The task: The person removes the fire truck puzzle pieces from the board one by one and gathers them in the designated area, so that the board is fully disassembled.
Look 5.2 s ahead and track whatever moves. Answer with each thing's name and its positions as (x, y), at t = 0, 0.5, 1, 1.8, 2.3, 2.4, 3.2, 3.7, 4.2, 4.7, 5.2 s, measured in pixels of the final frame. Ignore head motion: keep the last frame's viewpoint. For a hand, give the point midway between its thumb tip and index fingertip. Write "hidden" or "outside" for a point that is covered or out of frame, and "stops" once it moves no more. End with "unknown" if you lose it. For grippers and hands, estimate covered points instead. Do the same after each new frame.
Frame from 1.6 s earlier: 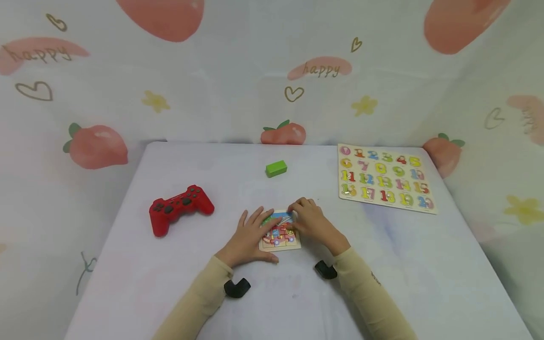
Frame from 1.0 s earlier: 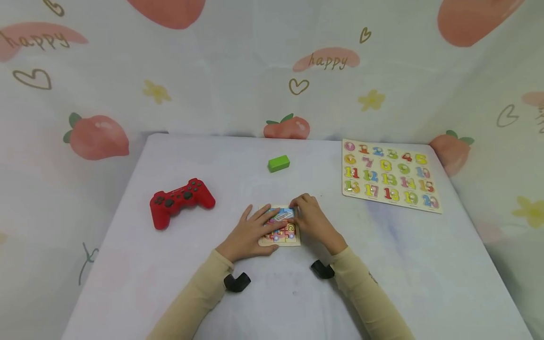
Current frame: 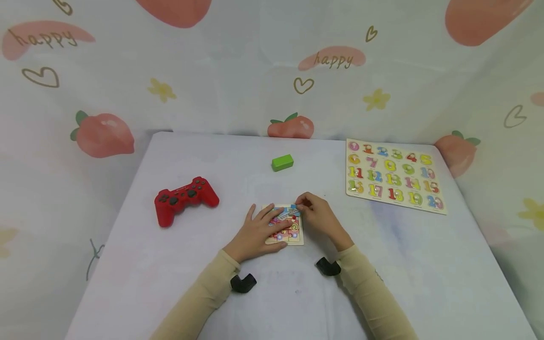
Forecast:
blue jigsaw piece with ladder and red tab: (293, 210) (343, 214) (358, 218) stops
red jigsaw piece with yellow hose reel: (293, 226) (293, 226) (293, 226) (293, 226) (293, 226) (293, 226) (293, 226) (293, 225) (292, 225) (318, 219) (361, 237)
right hand: (296, 206) (344, 211) (359, 215) (319, 219) (294, 224) (294, 224) (294, 221) (295, 219) (295, 218) (322, 215) (364, 231)

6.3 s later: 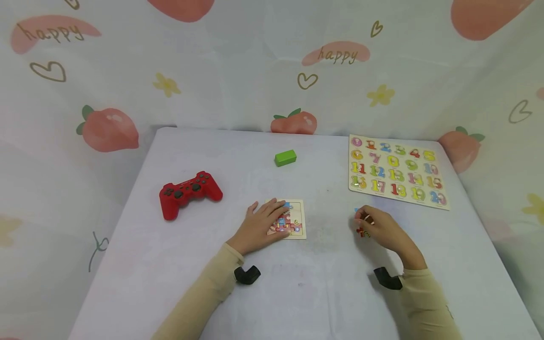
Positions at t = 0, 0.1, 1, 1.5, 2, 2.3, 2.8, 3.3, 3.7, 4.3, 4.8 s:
jigsaw corner piece with rear wheel: (298, 230) (298, 230) (298, 230) (298, 230) (297, 228) (312, 225) (365, 246) (370, 251) stops
right hand: (354, 223) (334, 225) (296, 231) (296, 230) (298, 227) (315, 224) (369, 242) (374, 250) (372, 250) (319, 216) (288, 212)

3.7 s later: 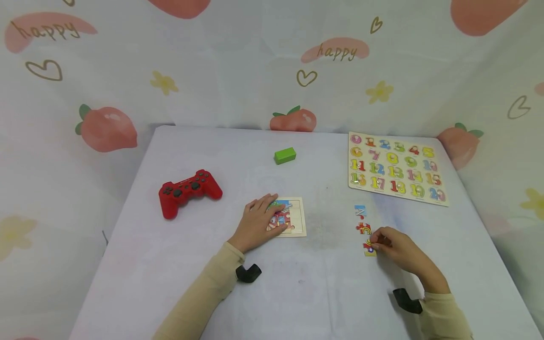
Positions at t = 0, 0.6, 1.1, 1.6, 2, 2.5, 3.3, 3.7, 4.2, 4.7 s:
blue jigsaw piece with green tab: (284, 203) (284, 203) (284, 203) (284, 203) (284, 203) (284, 203) (283, 202) (318, 199) (340, 207) (340, 207)
right hand: (372, 247) (319, 214) (288, 210) (288, 210) (286, 209) (285, 208) (288, 200) (322, 197) (345, 205) (342, 209)

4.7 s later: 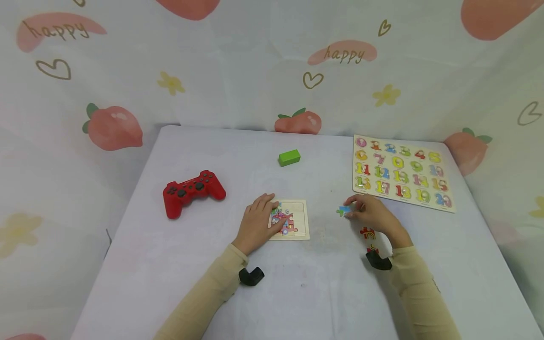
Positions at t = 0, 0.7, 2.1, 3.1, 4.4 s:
red jigsaw piece with blue window: (288, 220) (288, 220) (288, 220) (288, 220) (345, 229)
right hand: (346, 212) (347, 209) (287, 221) (288, 219) (347, 223)

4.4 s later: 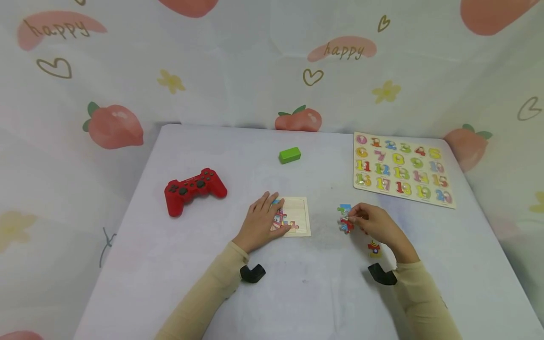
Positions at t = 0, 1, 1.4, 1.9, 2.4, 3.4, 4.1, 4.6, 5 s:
red jigsaw edge piece with front wheel: (291, 228) (291, 228) (291, 228) (291, 228) (291, 228) (287, 227) (349, 243) (353, 249) (352, 249)
right hand: (348, 219) (348, 227) (344, 221) (295, 226) (291, 228) (291, 225) (354, 241) (357, 248) (355, 249)

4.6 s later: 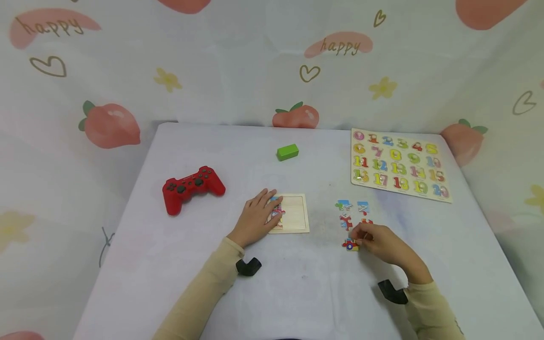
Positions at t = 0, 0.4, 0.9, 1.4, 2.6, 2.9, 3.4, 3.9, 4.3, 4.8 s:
green and blue jigsaw corner piece: (275, 199) (275, 199) (275, 199) (275, 199) (275, 199) (275, 199) (275, 199) (274, 202) (286, 199) (325, 204)
right hand: (355, 244) (353, 245) (351, 245) (294, 216) (277, 208) (277, 208) (277, 201) (277, 199) (290, 194) (328, 200)

